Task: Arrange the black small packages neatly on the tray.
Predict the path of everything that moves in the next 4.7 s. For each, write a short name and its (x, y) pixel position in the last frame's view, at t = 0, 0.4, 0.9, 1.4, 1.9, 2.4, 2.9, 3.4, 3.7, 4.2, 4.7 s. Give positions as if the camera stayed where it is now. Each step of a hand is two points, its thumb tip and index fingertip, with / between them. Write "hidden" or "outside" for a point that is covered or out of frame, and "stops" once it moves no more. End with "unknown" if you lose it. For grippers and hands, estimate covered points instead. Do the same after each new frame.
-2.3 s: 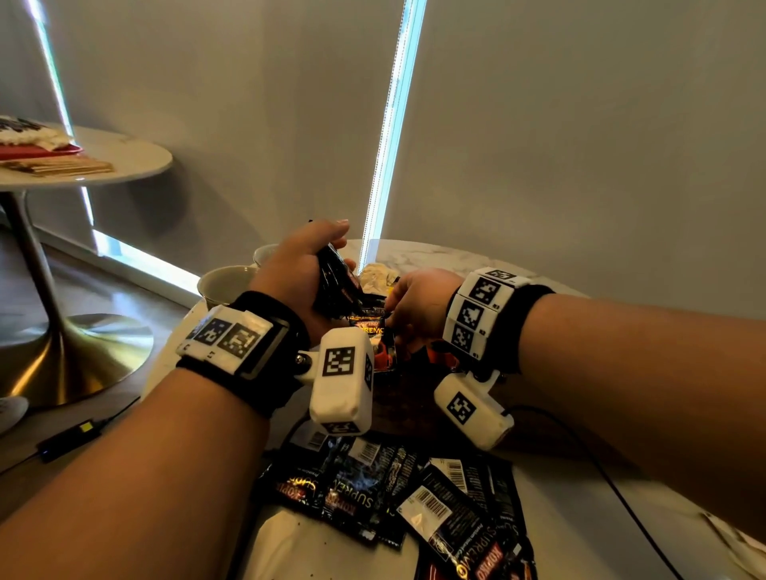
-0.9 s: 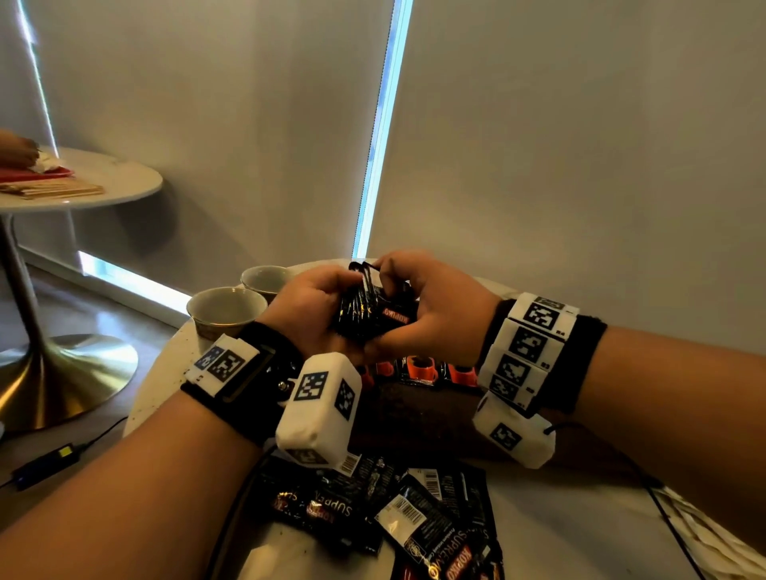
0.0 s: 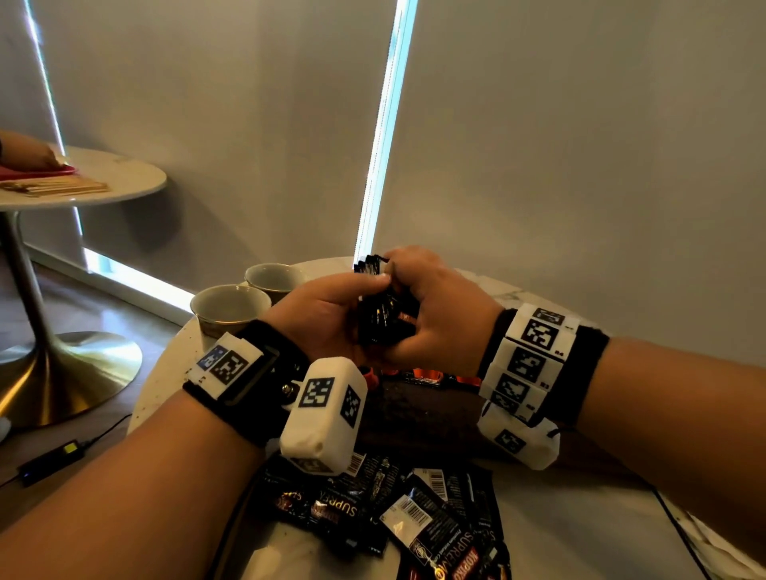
stack of black coffee sachets: (379, 301) (371, 294) (332, 291) (336, 295) (339, 299) (335, 300) (334, 301) (326, 295) stops
black coffee sachet: hidden hidden (420, 298) (395, 355) (387, 359) (387, 366) (392, 370) (383, 373) stops
left hand: (385, 279)/(418, 289) (373, 278)/(390, 284) (343, 266)/(358, 276) (349, 276)/(356, 282) (353, 284)/(361, 287) (350, 282)/(358, 286) (348, 282)/(357, 287) (339, 279)/(347, 283) (342, 283)/(352, 289) (339, 277)/(347, 282) (340, 241)/(352, 259)
right hand: (374, 348)/(382, 296) (412, 311)/(388, 274) (428, 295)/(432, 274) (408, 350)/(404, 333) (402, 356)/(401, 345) (398, 359)/(406, 360) (402, 358)/(409, 366) (399, 378)/(387, 376) (391, 409)/(366, 377) (387, 395)/(357, 365) (402, 393)/(371, 371)

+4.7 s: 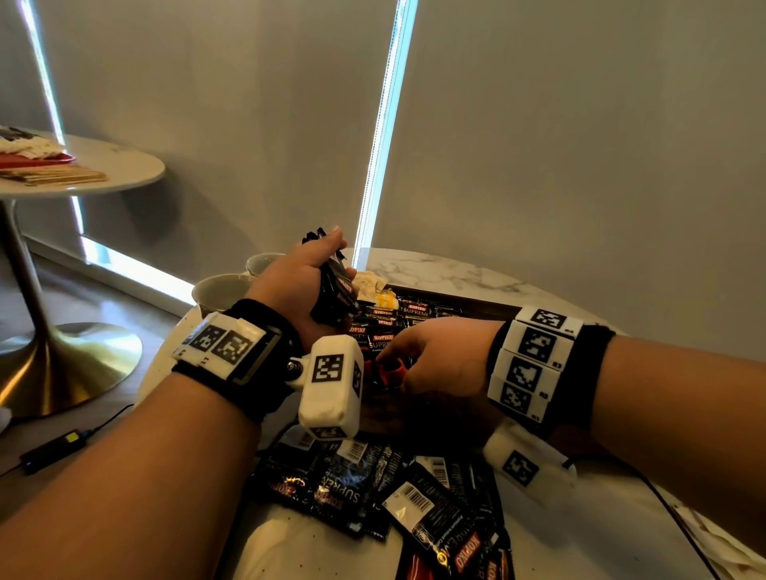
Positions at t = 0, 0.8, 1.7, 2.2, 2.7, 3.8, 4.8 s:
stack of black coffee sachets: (333, 285) (359, 290) (307, 275) (310, 277) (311, 280) (313, 281) (354, 296)
black coffee sachet: hidden hidden (372, 352) (366, 356) (365, 366) stops
left hand: (342, 229)/(354, 249) (366, 263)/(392, 270) (316, 238)/(327, 242) (319, 241)/(330, 244) (319, 242)/(332, 244) (322, 247)/(331, 249) (355, 273)/(379, 262)
right hand: (404, 382)/(373, 360) (385, 306)/(360, 250) (385, 323)/(384, 322) (380, 324)/(378, 320) (382, 314)/(387, 316) (379, 389)/(355, 360) (392, 310)/(380, 276)

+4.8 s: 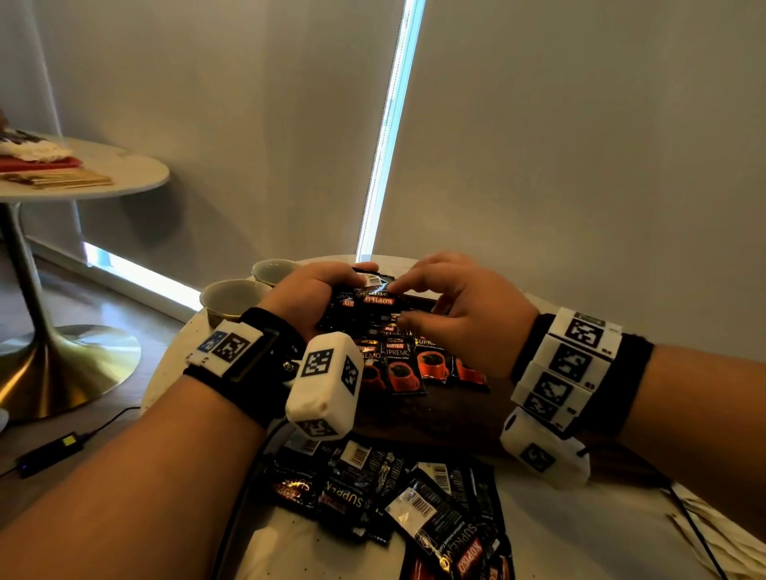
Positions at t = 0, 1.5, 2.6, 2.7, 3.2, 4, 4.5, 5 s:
stack of black coffee sachets: (359, 304) (336, 303) (334, 308) (337, 310) (339, 314) (365, 297) (360, 304) (356, 311)
left hand: (360, 281)/(384, 270) (351, 266)/(356, 275) (351, 281)/(357, 290) (353, 284)/(358, 293) (354, 289)/(360, 296) (359, 280)/(369, 292) (362, 285)/(364, 300) (362, 290)/(366, 308)
right hand: (397, 317)/(385, 285) (418, 336)/(416, 340) (405, 362)/(402, 365) (397, 385)/(388, 385) (381, 386)/(370, 381) (398, 335)/(395, 278) (393, 321)/(384, 298) (400, 304)/(393, 298)

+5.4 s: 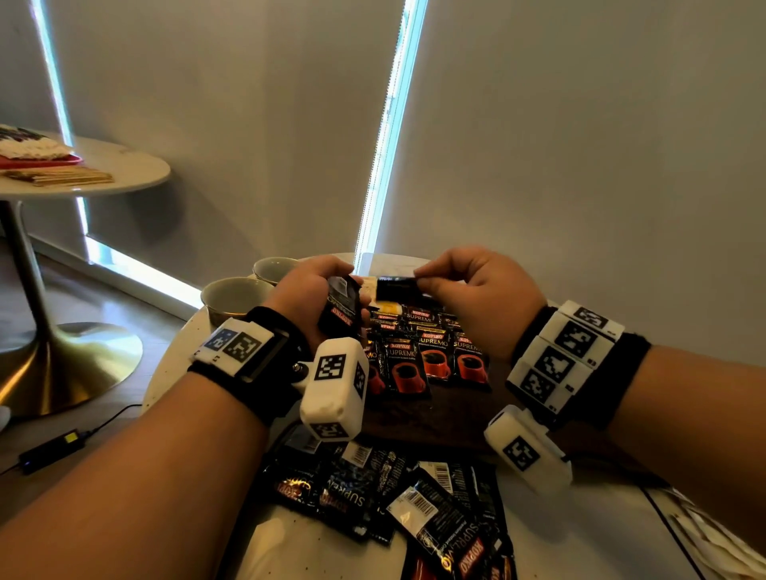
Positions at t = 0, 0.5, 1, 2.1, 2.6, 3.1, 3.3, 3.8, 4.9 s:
stack of black coffee sachets: (342, 306) (314, 266) (317, 268) (326, 273) (367, 294) (373, 308) (368, 312) (342, 302) (341, 301)
black coffee sachet: (400, 289) (393, 359) (368, 370) (369, 378) (378, 380) stops
black coffee sachet: hidden hidden hidden hidden hidden hidden (387, 301) (433, 301) (404, 376)
left hand: (355, 272)/(364, 288) (300, 237)/(341, 230) (300, 239)/(343, 233) (312, 249)/(353, 240) (362, 278)/(378, 269) (372, 292)/(374, 301) (369, 295)/(373, 306) (345, 267)/(358, 278) (345, 267)/(359, 272)
right hand: (418, 279)/(413, 278) (406, 334)/(403, 331) (382, 346)/(377, 341) (385, 342)/(385, 342) (412, 312)/(411, 282) (401, 328)/(393, 309) (398, 318)/(394, 308) (454, 286)/(455, 281) (433, 358)/(425, 357)

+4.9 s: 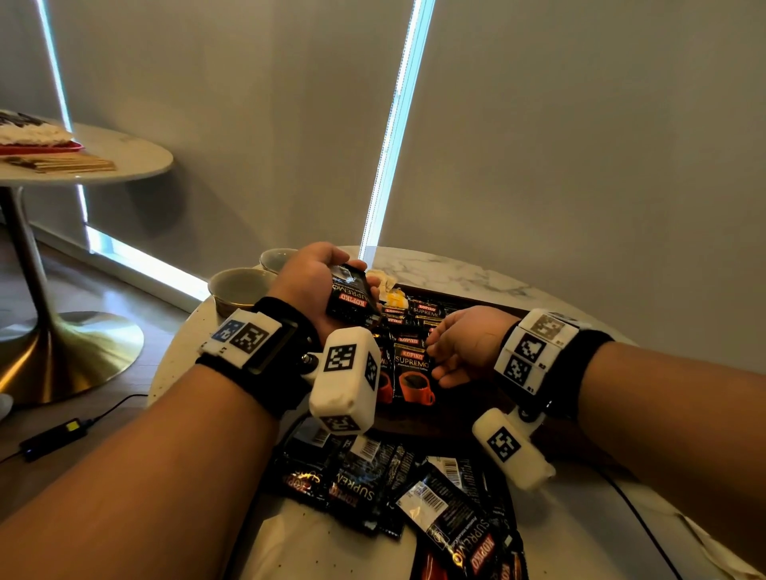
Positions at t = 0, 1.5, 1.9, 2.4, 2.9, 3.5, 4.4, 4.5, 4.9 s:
stack of black coffee sachets: (349, 294) (382, 305) (370, 312) (330, 266) (332, 269) (336, 272) (367, 293) (373, 294) (382, 299)
black coffee sachet: (413, 371) (421, 385) stops
black coffee sachet: hidden hidden (402, 287) (411, 353) (388, 382) (381, 382) (387, 386) stops
left hand: (354, 260)/(368, 265) (372, 288)/(389, 279) (374, 281)/(390, 295) (324, 234)/(355, 236) (326, 237)/(359, 238) (328, 243)/(360, 244) (359, 271)/(390, 264) (364, 275)/(391, 267) (376, 281)/(394, 272)
right hand: (441, 353)/(433, 352) (405, 337)/(402, 301) (425, 286)/(420, 293) (428, 327)/(427, 327) (393, 346)/(392, 349) (396, 347)/(397, 349) (417, 326)/(414, 313) (418, 323)/(418, 294) (408, 340)/(395, 294)

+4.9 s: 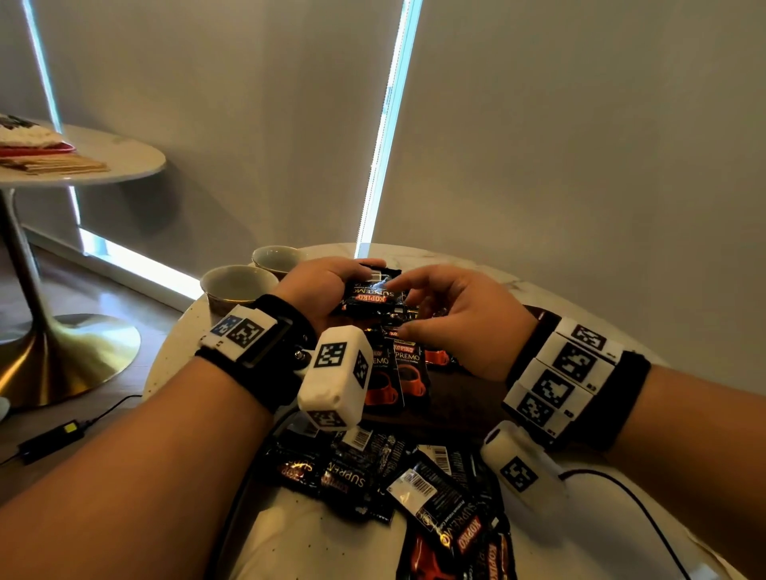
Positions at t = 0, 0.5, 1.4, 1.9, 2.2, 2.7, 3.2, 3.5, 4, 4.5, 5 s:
stack of black coffee sachets: (372, 293) (367, 305) (342, 283) (343, 283) (348, 285) (364, 292) (392, 306) (389, 313) (371, 295) stops
black coffee sachet: hidden (376, 293) (407, 381) stops
black coffee sachet: hidden hidden hidden hidden hidden hidden hidden (402, 311) (469, 327) (453, 351) (443, 354)
left hand: (366, 275)/(384, 266) (374, 278)/(388, 288) (342, 243)/(368, 260) (340, 246)/(368, 261) (339, 260)/(372, 263) (355, 269)/(386, 268) (383, 294)/(389, 288) (387, 308)/(392, 297) (387, 286)/(390, 291) (385, 289)/(383, 290) (380, 288)/(383, 289)
right hand: (396, 331)/(383, 287) (395, 307)/(389, 299) (432, 362)/(422, 351) (430, 369)/(421, 358) (427, 365)/(423, 361) (428, 339)/(429, 324) (418, 338)/(412, 300) (421, 330)/(419, 312) (486, 311)/(486, 306) (474, 331)/(469, 325) (466, 333)/(458, 329)

